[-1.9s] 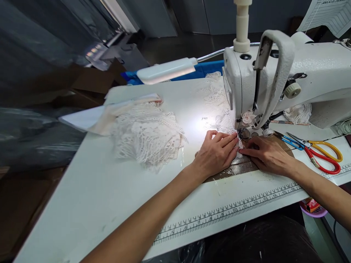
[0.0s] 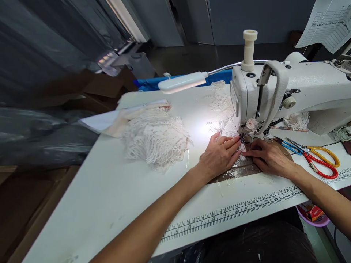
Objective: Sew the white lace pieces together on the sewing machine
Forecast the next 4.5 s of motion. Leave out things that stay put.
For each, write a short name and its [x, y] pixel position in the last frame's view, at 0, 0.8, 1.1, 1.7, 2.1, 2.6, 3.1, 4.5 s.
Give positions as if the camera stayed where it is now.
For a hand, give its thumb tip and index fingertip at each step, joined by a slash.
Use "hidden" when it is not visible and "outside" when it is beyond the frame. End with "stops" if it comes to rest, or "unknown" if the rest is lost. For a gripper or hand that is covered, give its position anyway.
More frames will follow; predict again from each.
white lace piece: [235, 147] [233, 142] [233, 140] [233, 141] [233, 142] [232, 141] [232, 140] [229, 137]
left hand: [240, 150]/[242, 144] [239, 145]/[241, 142] [238, 143]/[239, 138] [240, 151]/[242, 150] [240, 150]/[242, 147] [240, 146]/[242, 147] [241, 150]/[243, 150] [239, 155]/[241, 148]
right hand: [252, 156]/[242, 155] [250, 151]/[240, 146] [260, 144]/[251, 142] [252, 146]/[249, 147] [251, 152]/[242, 148] [254, 148]/[245, 146] [254, 148]/[244, 145] [250, 152]/[239, 146]

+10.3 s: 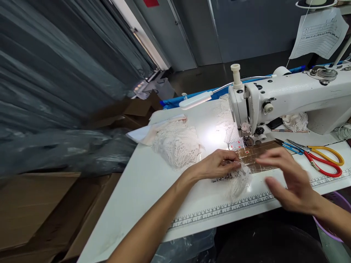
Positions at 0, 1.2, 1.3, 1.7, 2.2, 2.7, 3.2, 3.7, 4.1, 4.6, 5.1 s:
white lace piece: [238, 180] [236, 155] [236, 154] [235, 156] [234, 156] [234, 158] [235, 157] [237, 159] [238, 157] [238, 154] [237, 148]
left hand: [242, 164]/[237, 169] [240, 160]/[240, 164] [238, 158]/[239, 162] [244, 163]/[245, 162] [243, 161]/[244, 162] [244, 163]/[245, 165] [244, 164]/[246, 166] [245, 165]/[241, 162] [242, 162]/[243, 151] [244, 161]/[242, 151] [241, 153]/[243, 147]
right hand: [262, 181]/[255, 159] [258, 153]/[248, 154] [259, 157]/[250, 162] [256, 165]/[246, 168] [254, 158]/[244, 158] [251, 157]/[242, 154] [257, 156]/[244, 154] [254, 164]/[243, 164] [254, 164]/[244, 164] [253, 163]/[244, 163] [252, 159]/[242, 159]

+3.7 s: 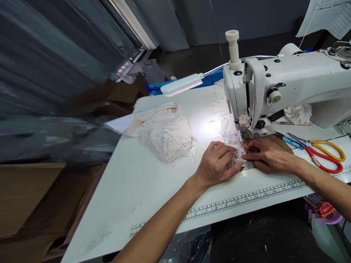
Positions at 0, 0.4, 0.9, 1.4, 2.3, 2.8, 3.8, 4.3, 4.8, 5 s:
white lace piece: [234, 154] [235, 152] [235, 149] [234, 142] [234, 142] [235, 142] [231, 137] [230, 135] [228, 132] [229, 132]
left hand: [242, 161]/[238, 158] [239, 157]/[240, 146] [242, 157]/[239, 145] [238, 148]/[240, 140] [238, 147]/[242, 139] [238, 148]/[243, 140] [238, 142]/[241, 138] [238, 150]/[242, 148] [235, 138]/[237, 139] [239, 145]/[241, 145]
right hand: [252, 160]/[241, 159] [253, 160]/[241, 159] [251, 159]/[241, 158] [250, 154]/[239, 154] [249, 154]/[240, 153] [249, 154]/[240, 152] [247, 147]/[239, 144] [256, 141]/[254, 140] [249, 152]/[240, 145] [249, 152]/[240, 147]

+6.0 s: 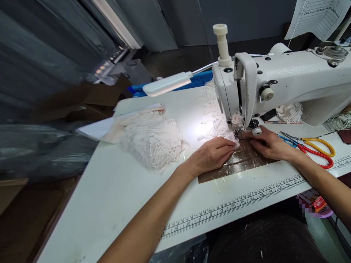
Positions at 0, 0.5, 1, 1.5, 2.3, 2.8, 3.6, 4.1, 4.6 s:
blue-handled thread snips: [287, 140] [284, 142] [260, 140] [244, 138] [237, 139] [249, 136] [271, 130] stops
left hand: [233, 150]/[237, 150] [232, 150]/[239, 151] [231, 144]/[237, 145] [232, 139]/[228, 133] [229, 140]/[229, 131] [232, 149]/[233, 140] [232, 138]/[233, 140] [234, 144]/[236, 147] [234, 145]/[235, 148]
right hand: [251, 141]/[242, 138] [280, 142]/[274, 137] [262, 143]/[260, 144] [239, 138]/[245, 140] [236, 140]/[241, 138] [256, 134]/[261, 132] [246, 150]/[235, 146] [248, 143]/[240, 145] [247, 147]/[238, 145]

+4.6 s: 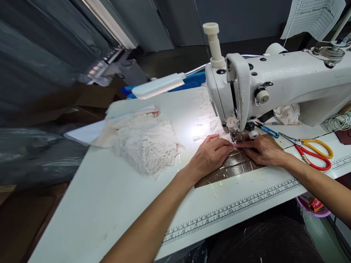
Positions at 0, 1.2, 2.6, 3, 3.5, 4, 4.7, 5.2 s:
white lace piece: [220, 134] [215, 133] [213, 119] [212, 122] stops
white lace piece: hidden hidden hidden [146, 151] [169, 157] [223, 176] [221, 160] [225, 157]
left hand: [231, 148]/[233, 150] [229, 153]/[232, 147] [224, 125]/[224, 119] [177, 149]/[172, 139] [177, 160]/[181, 164] [216, 156]/[216, 159] [209, 140]/[212, 141] [231, 161]/[232, 147]
right hand: [245, 149]/[235, 147] [240, 150]/[233, 145] [249, 143]/[246, 141] [248, 147]/[244, 144] [248, 145]/[242, 139] [247, 146]/[239, 144] [238, 151]/[234, 147] [238, 150]/[240, 151]

